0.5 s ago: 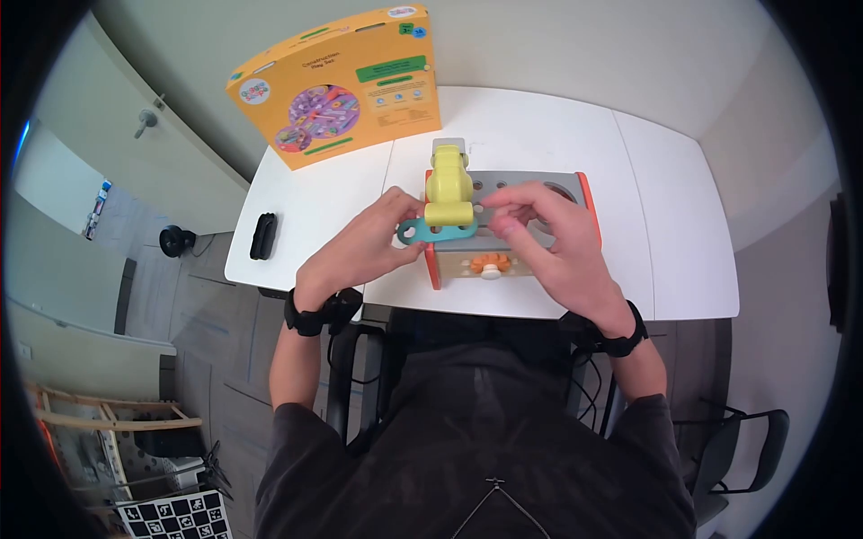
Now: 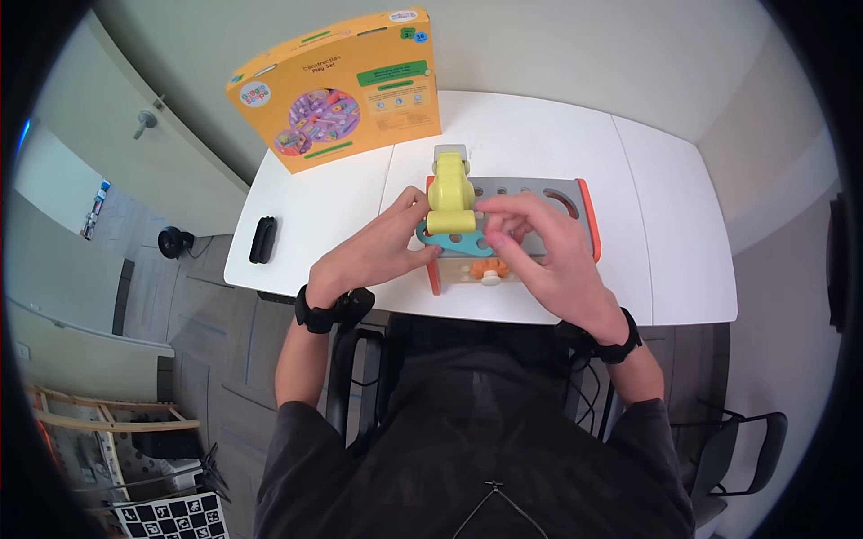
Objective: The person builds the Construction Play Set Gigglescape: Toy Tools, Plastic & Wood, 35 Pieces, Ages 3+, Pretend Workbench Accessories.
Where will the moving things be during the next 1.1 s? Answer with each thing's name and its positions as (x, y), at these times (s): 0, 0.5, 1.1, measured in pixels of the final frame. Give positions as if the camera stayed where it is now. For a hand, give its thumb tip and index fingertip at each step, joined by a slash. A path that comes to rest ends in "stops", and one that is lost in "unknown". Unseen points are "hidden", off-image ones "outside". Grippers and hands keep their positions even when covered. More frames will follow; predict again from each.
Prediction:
yellow-green hinged toy saw arm: (450, 194) (450, 197) (452, 221)
left hand: (436, 251)/(437, 215) (434, 251)/(435, 216) (435, 261)/(428, 189)
right hand: (491, 239)/(478, 212) (496, 264)/(470, 209) (500, 300)/(469, 264)

